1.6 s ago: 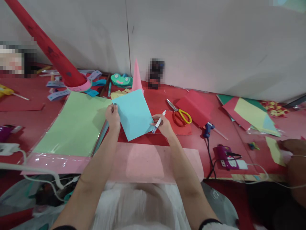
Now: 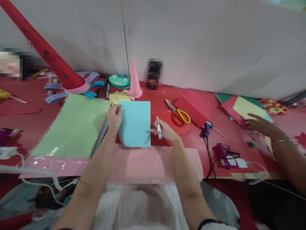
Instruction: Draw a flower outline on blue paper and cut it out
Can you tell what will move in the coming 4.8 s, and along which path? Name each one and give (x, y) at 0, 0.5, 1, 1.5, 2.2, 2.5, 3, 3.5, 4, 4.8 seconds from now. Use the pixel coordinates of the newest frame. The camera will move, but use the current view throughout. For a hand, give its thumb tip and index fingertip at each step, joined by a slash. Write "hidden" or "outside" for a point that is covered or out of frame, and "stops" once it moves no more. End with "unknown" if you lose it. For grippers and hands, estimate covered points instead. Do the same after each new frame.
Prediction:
light blue paper sheet: (135, 123) (147, 121) (149, 117) stops
white marker pen: (159, 128) (171, 119) (171, 118) (171, 120) (166, 120) (161, 118) (161, 118) (155, 123) stops
left hand: (122, 107)/(122, 110) (138, 116)/(136, 111) (132, 115)/(134, 108) (139, 121)/(140, 114) (138, 125)/(142, 119) (137, 124)/(142, 119) (135, 121)/(139, 117) stops
right hand: (151, 131)/(158, 127) (166, 115)/(170, 119) (166, 116)/(170, 118) (171, 122)/(169, 119) (163, 111)/(156, 115) (158, 111)/(155, 117) (158, 111)/(157, 116) (148, 118)/(153, 124) stops

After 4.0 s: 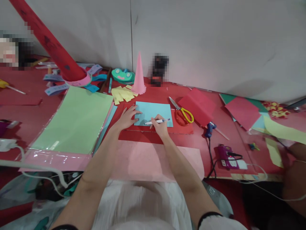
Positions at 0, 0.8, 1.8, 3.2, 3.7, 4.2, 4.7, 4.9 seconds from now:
white marker pen: (157, 121) (157, 121) (159, 121) (171, 119) (162, 118) (170, 118) (164, 121) (164, 121)
left hand: (137, 119)/(141, 114) (138, 119)/(141, 114) (137, 119)/(141, 114) (144, 122)/(144, 113) (149, 124)/(151, 117) (150, 129)/(152, 117) stops
right hand: (151, 117)/(155, 122) (151, 117)/(155, 122) (154, 116)/(157, 122) (167, 111)/(164, 112) (158, 116)/(156, 114) (162, 114)/(160, 118) (158, 117)/(161, 122) (157, 117)/(161, 122)

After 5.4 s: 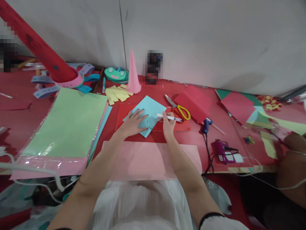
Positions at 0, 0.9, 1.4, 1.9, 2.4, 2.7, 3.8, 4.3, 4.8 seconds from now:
white marker pen: (169, 118) (160, 121) (160, 121) (162, 121) stops
right hand: (163, 111)/(165, 116) (155, 116)/(157, 122) (155, 115)/(158, 122) (157, 115)/(158, 121) (157, 114)/(158, 121) (157, 114)/(160, 121) (158, 114)/(160, 121) stops

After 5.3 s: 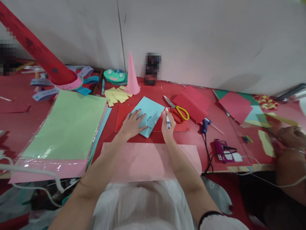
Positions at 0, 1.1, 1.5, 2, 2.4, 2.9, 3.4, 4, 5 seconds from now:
light blue paper sheet: (144, 116) (147, 116) (145, 123) stops
right hand: (164, 114)/(161, 114) (159, 115)/(160, 111) (157, 118)/(158, 114) (162, 107)/(157, 114) (157, 111)/(161, 117) (157, 112)/(160, 118) (157, 112)/(161, 118) (158, 111)/(161, 118) (162, 112)/(163, 118)

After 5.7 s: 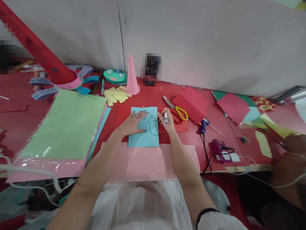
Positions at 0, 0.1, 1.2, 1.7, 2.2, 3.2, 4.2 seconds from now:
light blue paper sheet: (144, 127) (144, 126) (154, 113) (154, 113) (154, 113) (154, 112) (150, 114)
white marker pen: (166, 116) (165, 117) (163, 119) (160, 119) (163, 122) (167, 125) (165, 125)
left hand: (145, 129)/(148, 113) (144, 126)/(147, 113) (154, 132)/(153, 122) (154, 132)/(151, 119) (148, 126)/(141, 116) (138, 118)/(139, 113) (137, 123)/(140, 115)
right hand: (158, 113)/(163, 114) (157, 114)/(162, 114) (160, 118)/(158, 116) (160, 121)/(156, 118) (165, 123)/(160, 120) (168, 126)/(163, 125) (166, 127)/(161, 122)

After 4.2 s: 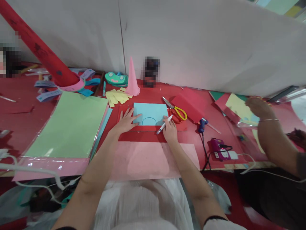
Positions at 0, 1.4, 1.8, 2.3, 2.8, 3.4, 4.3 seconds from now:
white marker pen: (164, 125) (152, 111) (149, 113) (148, 114) stops
right hand: (166, 126)/(161, 122) (144, 106)/(146, 114) (139, 111)/(145, 116) (136, 115)/(145, 118) (136, 117)/(144, 119) stops

